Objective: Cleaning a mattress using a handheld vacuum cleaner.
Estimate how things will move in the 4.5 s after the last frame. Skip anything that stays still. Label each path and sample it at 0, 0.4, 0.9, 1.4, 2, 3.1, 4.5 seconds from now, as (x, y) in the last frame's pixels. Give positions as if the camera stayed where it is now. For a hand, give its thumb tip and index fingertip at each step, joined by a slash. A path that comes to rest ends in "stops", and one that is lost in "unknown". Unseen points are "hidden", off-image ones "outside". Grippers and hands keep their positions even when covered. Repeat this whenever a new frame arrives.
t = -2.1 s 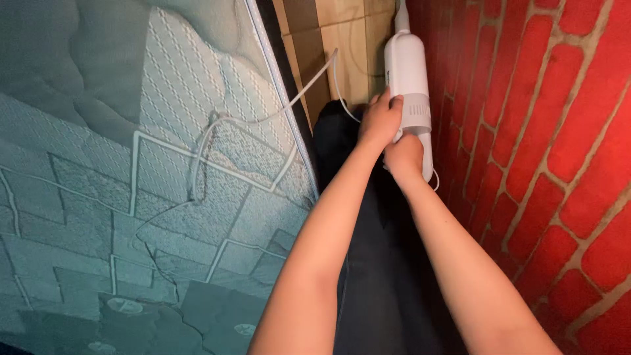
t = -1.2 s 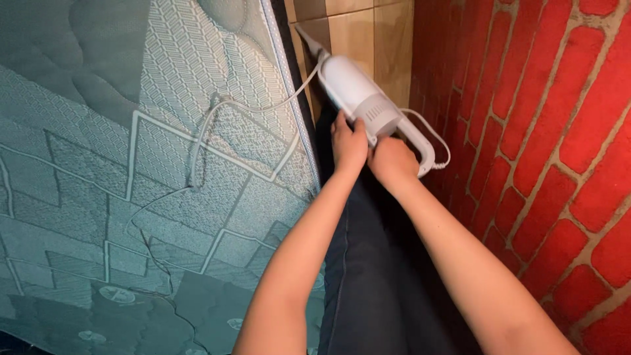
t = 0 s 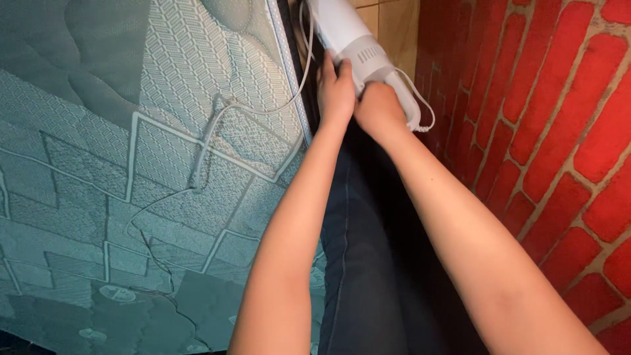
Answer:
white corded handheld vacuum cleaner: (355, 41) (352, 51) (398, 143) (395, 134) (401, 119) (383, 123) (406, 126)
left hand: (346, 60)/(327, 50) (344, 66)/(328, 57) (389, 151)/(377, 149) (388, 146)/(376, 134) (397, 133)/(382, 117) (383, 140)/(361, 126) (401, 139)/(387, 127)
right hand: (356, 97)/(365, 96) (354, 105)/(367, 102) (387, 187)/(402, 183) (385, 183)/(386, 191) (391, 167)/(395, 175) (384, 170)/(394, 169) (391, 171)/(394, 181)

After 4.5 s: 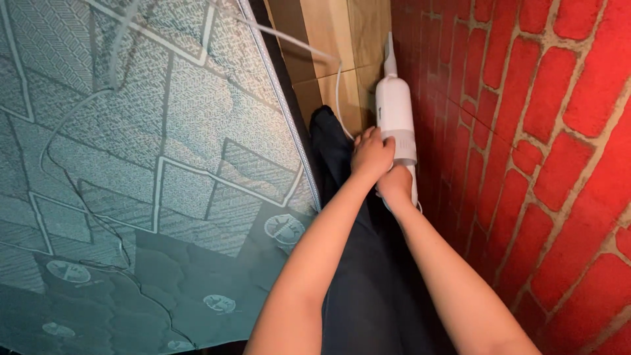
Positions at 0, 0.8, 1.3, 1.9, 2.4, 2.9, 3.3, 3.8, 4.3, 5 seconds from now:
white corded handheld vacuum cleaner: (396, 124) (382, 105) (378, 93) (376, 126) (375, 129) (403, 140) (402, 140) (370, 108) (379, 133) (378, 142)
left hand: (390, 136)/(378, 125) (371, 123)/(362, 117) (358, 108)/(356, 99) (360, 134)/(356, 128) (368, 139)/(355, 128) (397, 141)/(385, 126) (395, 149)/(382, 133) (372, 126)/(351, 115) (378, 146)/(360, 133) (372, 154)/(359, 145)
right hand: (380, 167)/(383, 177) (374, 152)/(386, 149) (371, 144)/(386, 140) (383, 175)/(393, 171) (374, 175)/(388, 173) (385, 176)/(391, 181) (385, 177)/(393, 182) (370, 154)/(382, 151) (378, 175)/(389, 171) (377, 185)/(389, 187)

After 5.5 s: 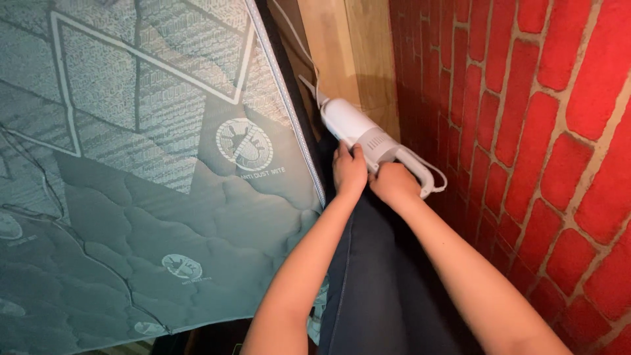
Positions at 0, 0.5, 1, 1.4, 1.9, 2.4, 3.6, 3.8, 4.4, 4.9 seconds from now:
white corded handheld vacuum cleaner: (360, 131) (388, 134) (393, 139) (388, 119) (382, 119) (336, 105) (344, 135) (347, 129) (340, 109) (340, 110)
left hand: (357, 144)/(342, 139) (378, 140)/(370, 131) (385, 143)/(377, 136) (380, 126)/(370, 115) (375, 127)/(363, 115) (339, 117)/(319, 109) (343, 151)/(329, 143) (331, 151)/(317, 134) (292, 115)/(284, 104) (289, 118)/(285, 116)
right hand: (372, 177)/(382, 175) (374, 176)/(387, 188) (377, 179)/(384, 190) (375, 161)/(383, 175) (372, 162)/(381, 163) (345, 143)/(357, 141) (356, 180)/(367, 173) (354, 173)/(367, 170) (347, 157)/(364, 153) (349, 155)/(364, 148)

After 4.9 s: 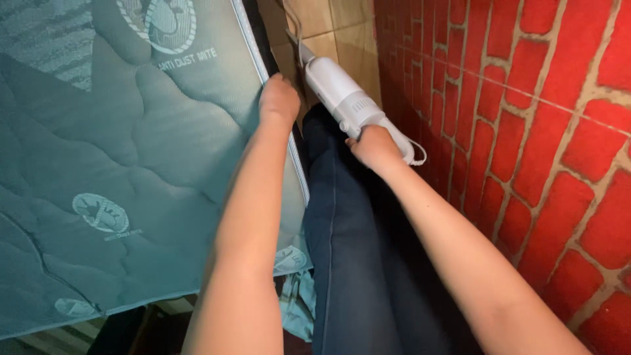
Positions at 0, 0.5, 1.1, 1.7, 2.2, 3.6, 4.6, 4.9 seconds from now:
white corded handheld vacuum cleaner: (345, 97) (331, 80) (323, 63) (363, 96) (364, 94) (358, 106) (355, 89) (360, 93)
left hand: (291, 101)/(286, 100) (289, 100)/(284, 99) (289, 104)/(283, 100) (291, 104)/(288, 92) (283, 116)/(297, 84) (356, 121)/(343, 101) (352, 104)/(340, 85) (356, 107)/(344, 90)
right hand: (348, 142)/(363, 138) (338, 128)/(352, 118) (326, 104)/(340, 112) (363, 139)/(378, 139) (357, 135)/(368, 143) (347, 146)/(349, 155) (342, 131)/(344, 137) (348, 134)/(349, 142)

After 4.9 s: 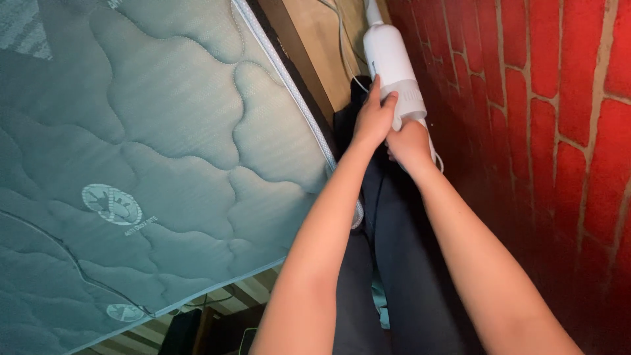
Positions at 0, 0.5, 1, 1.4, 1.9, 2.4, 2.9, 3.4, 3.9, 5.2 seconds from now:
white corded handheld vacuum cleaner: (395, 75) (381, 108) (398, 104) (414, 96) (399, 98) (380, 144) (410, 168) (409, 182) (412, 189) (423, 161)
left hand: (394, 92)/(375, 75) (379, 122)/(361, 114) (394, 117)/(377, 104) (411, 111)/(395, 94) (396, 115)/(380, 103) (380, 163)/(364, 153) (408, 186)/(394, 169) (410, 203)/(392, 186) (413, 208)/(398, 196) (432, 188)/(415, 165)
right hand: (390, 126)/(392, 134) (392, 157)/(404, 153) (389, 149)/(404, 155) (402, 143)/(405, 154) (402, 146)/(407, 149) (387, 191)/(400, 187) (403, 210)/(410, 222) (414, 227)/(422, 227) (418, 234)/(431, 232) (414, 207)/(417, 214)

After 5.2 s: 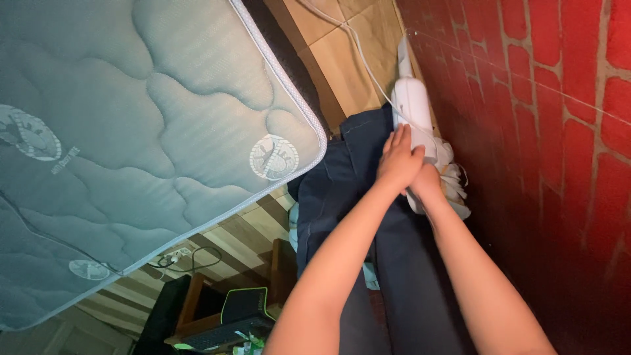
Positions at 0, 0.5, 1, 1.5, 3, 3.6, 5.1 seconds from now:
white corded handheld vacuum cleaner: (414, 121) (417, 106) (421, 115) (420, 113) (405, 62) (392, 20) (419, 155)
left hand: (421, 147)/(405, 125) (417, 139)/(402, 119) (418, 146)/(407, 130) (415, 142)/(405, 128) (396, 93)/(388, 83) (376, 44)/(373, 37) (411, 168)/(406, 155)
right hand: (403, 170)/(406, 177) (409, 150)/(411, 161) (411, 159)/(417, 159) (411, 158)/(416, 159) (390, 111)/(403, 111) (381, 70)/(389, 74) (402, 188)/(401, 196)

